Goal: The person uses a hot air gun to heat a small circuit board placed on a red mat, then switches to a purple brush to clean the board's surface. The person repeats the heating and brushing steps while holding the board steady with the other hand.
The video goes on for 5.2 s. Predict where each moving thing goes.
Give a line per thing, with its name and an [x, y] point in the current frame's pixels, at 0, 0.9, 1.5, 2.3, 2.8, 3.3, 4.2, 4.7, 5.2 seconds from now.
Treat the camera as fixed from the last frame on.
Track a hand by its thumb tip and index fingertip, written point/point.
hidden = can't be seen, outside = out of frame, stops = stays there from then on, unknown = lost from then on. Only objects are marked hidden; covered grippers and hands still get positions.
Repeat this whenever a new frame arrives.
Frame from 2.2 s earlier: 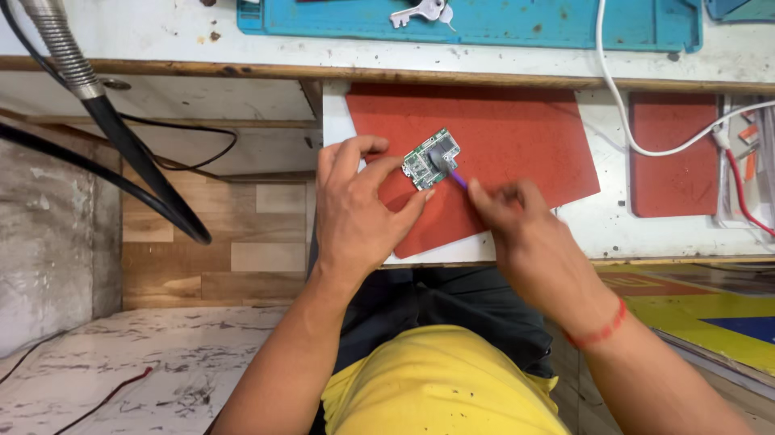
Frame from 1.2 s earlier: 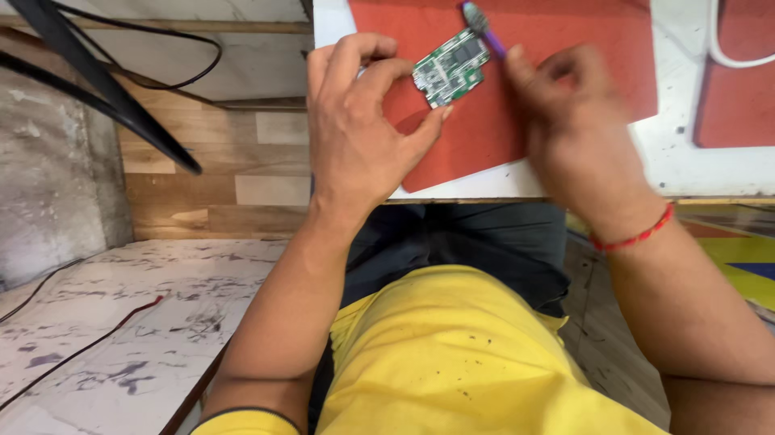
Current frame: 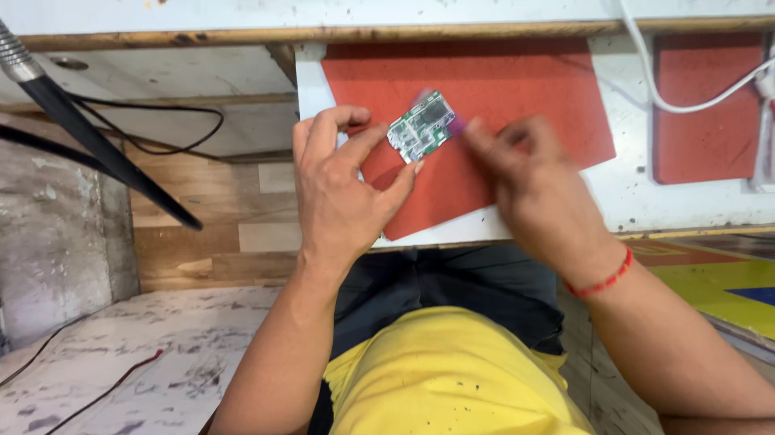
small green circuit board: [420, 127] [421, 133] [422, 127] [419, 125] [416, 124] [407, 135] [402, 144] [402, 145] [407, 155]
purple toothbrush: [453, 123] [448, 130] [433, 163] [414, 150] [449, 138] [439, 143] [432, 143] [409, 126] [436, 137]
left hand: [410, 174]/[390, 134] [412, 173]/[389, 130] [408, 164]/[384, 115] [404, 170]/[381, 129] [405, 170]/[382, 129] [407, 167]/[379, 130] [397, 177]/[373, 146] [398, 179]/[373, 147] [396, 186]/[373, 153]
right hand: [505, 167]/[467, 122] [494, 175]/[464, 129] [485, 207]/[446, 161] [485, 204]/[432, 163] [499, 191]/[467, 144] [495, 200]/[456, 147] [493, 202]/[444, 143] [476, 194]/[434, 141] [491, 202]/[457, 148]

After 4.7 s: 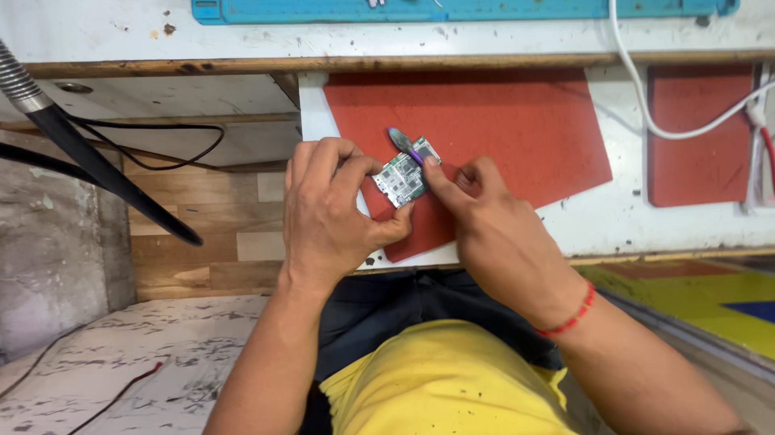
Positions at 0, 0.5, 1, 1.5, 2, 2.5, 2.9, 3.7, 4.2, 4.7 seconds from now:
small green circuit board: [406, 174] [411, 184] [407, 175] [410, 168] [409, 178] [412, 174] [413, 181] [415, 183] [421, 178] [416, 173]
purple toothbrush: [413, 153] [440, 166] [414, 195] [425, 179] [440, 153] [429, 189] [430, 164] [414, 158] [401, 176] [431, 186]
left hand: [402, 207]/[377, 177] [400, 214]/[378, 183] [396, 207]/[372, 177] [403, 207]/[367, 180] [407, 213]/[370, 175] [405, 211]/[377, 176] [409, 216]/[376, 170] [410, 218]/[372, 158] [415, 220]/[370, 151] [409, 212]/[379, 178]
right hand: [479, 221]/[438, 169] [494, 229]/[460, 177] [469, 243]/[424, 200] [480, 223]/[432, 177] [497, 192]/[458, 153] [502, 221]/[438, 193] [503, 179]/[442, 164] [488, 158]/[432, 151] [490, 214]/[435, 183] [500, 236]/[443, 193]

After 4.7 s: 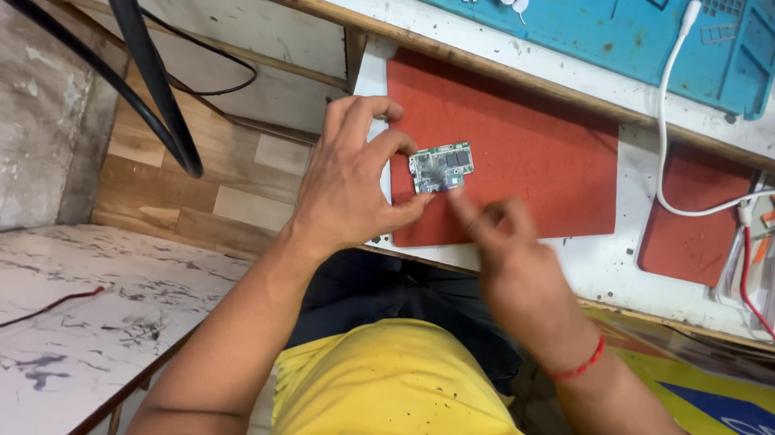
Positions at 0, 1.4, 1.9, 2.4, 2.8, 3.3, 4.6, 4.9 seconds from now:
small green circuit board: [441, 167] [445, 170] [443, 177] [442, 175] [444, 175] [440, 189] [449, 174] [446, 179]
purple toothbrush: [447, 185] [450, 178] [478, 171] [452, 155] [468, 185] [473, 174] [453, 190] [472, 165]
right hand: [495, 250]/[458, 194] [489, 239]/[461, 188] [510, 229]/[492, 173] [487, 221]/[466, 164] [510, 240]/[477, 185] [518, 219]/[488, 174] [508, 240]/[468, 192] [516, 213]/[489, 165]

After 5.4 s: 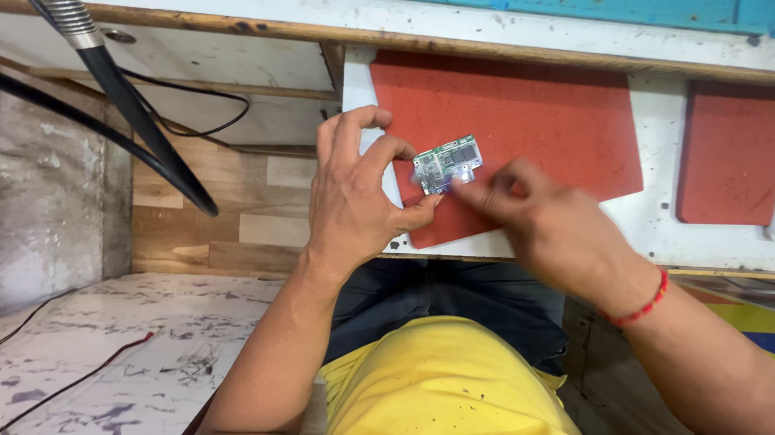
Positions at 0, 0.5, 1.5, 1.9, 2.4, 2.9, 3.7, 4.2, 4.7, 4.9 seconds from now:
small green circuit board: [447, 164] [446, 168] [446, 168] [444, 169] [447, 172] [436, 162] [415, 155] [422, 146] stops
purple toothbrush: [443, 185] [442, 186] [444, 198] [443, 193] [446, 191] [443, 172] [428, 173] [453, 167] [435, 158] [437, 161]
left hand: [431, 199]/[410, 161] [432, 204]/[405, 158] [428, 203]/[405, 167] [428, 206]/[406, 168] [434, 212]/[406, 153] [417, 204]/[397, 159] [416, 188]/[387, 154] [421, 183]/[396, 149] [418, 181]/[395, 138] [413, 184]/[393, 140]
right hand: [512, 216]/[459, 185] [513, 237]/[462, 191] [512, 245]/[463, 198] [500, 236]/[457, 192] [507, 247]/[463, 196] [492, 229]/[460, 179] [480, 223]/[437, 172] [508, 222]/[466, 161] [492, 216]/[443, 156] [495, 217]/[450, 162]

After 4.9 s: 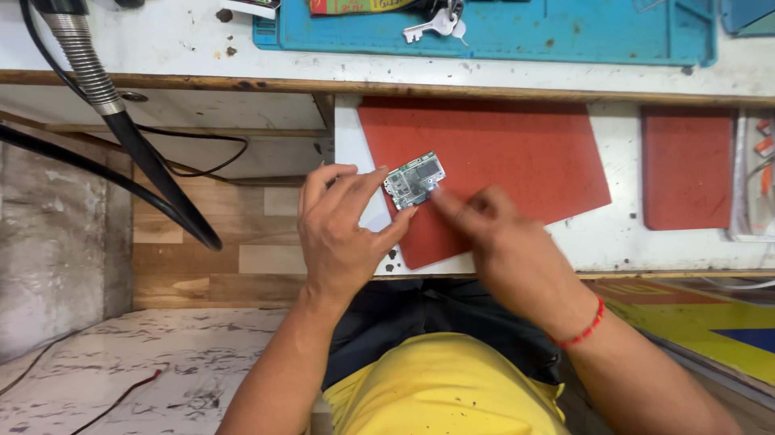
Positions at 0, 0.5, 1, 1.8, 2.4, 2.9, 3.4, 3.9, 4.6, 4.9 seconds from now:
purple toothbrush: [427, 191] [421, 207] [424, 203] [443, 164] [441, 170] [442, 156] [437, 174] [439, 187] [436, 198] [432, 191]
left hand: [407, 214]/[385, 174] [408, 212]/[384, 169] [412, 213]/[389, 178] [422, 221]/[395, 183] [420, 223]/[394, 186] [417, 218]/[394, 185] [416, 220]/[393, 185] [416, 225]/[393, 192] stops
right hand: [486, 241]/[440, 192] [477, 250]/[431, 208] [483, 246]/[430, 200] [503, 198]/[454, 164] [504, 183]/[450, 167] [508, 180]/[457, 148] [504, 197]/[450, 172] [498, 225]/[447, 181] [487, 232]/[452, 185] [478, 237]/[442, 193]

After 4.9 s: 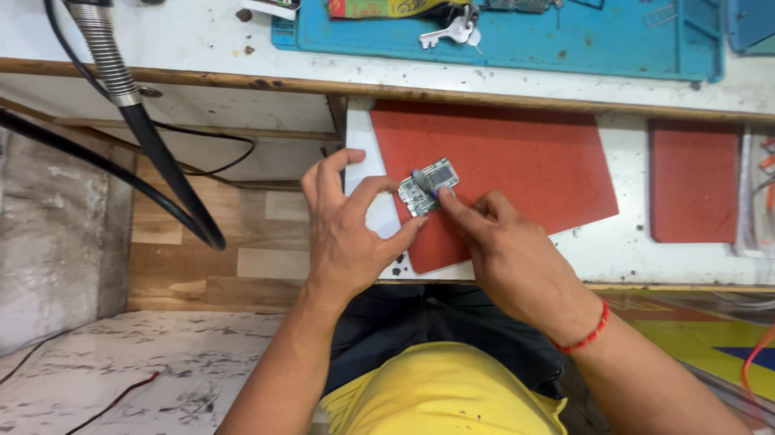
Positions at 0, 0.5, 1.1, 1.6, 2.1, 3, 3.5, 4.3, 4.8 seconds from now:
small green circuit board: [427, 187] [429, 182] [427, 193] [427, 189] [428, 187] [424, 185] [416, 185] [444, 196] [469, 181]
purple toothbrush: [434, 191] [424, 203] [451, 170] [437, 191] [437, 195] [446, 181] [709, 226] [661, 181] [465, 191]
left hand: [417, 222]/[394, 191] [419, 221]/[396, 188] [417, 225]/[396, 192] [419, 224]/[396, 184] [417, 223]/[397, 189] [410, 221]/[389, 189] [403, 219]/[380, 185] [432, 225]/[413, 190] [449, 219]/[432, 179]
right hand: [477, 238]/[443, 193] [478, 245]/[436, 201] [486, 210]/[461, 166] [491, 241]/[447, 189] [485, 240]/[446, 197] [492, 220]/[454, 178] [693, 228]/[680, 234] [646, 228]/[651, 228] [517, 231]/[480, 185]

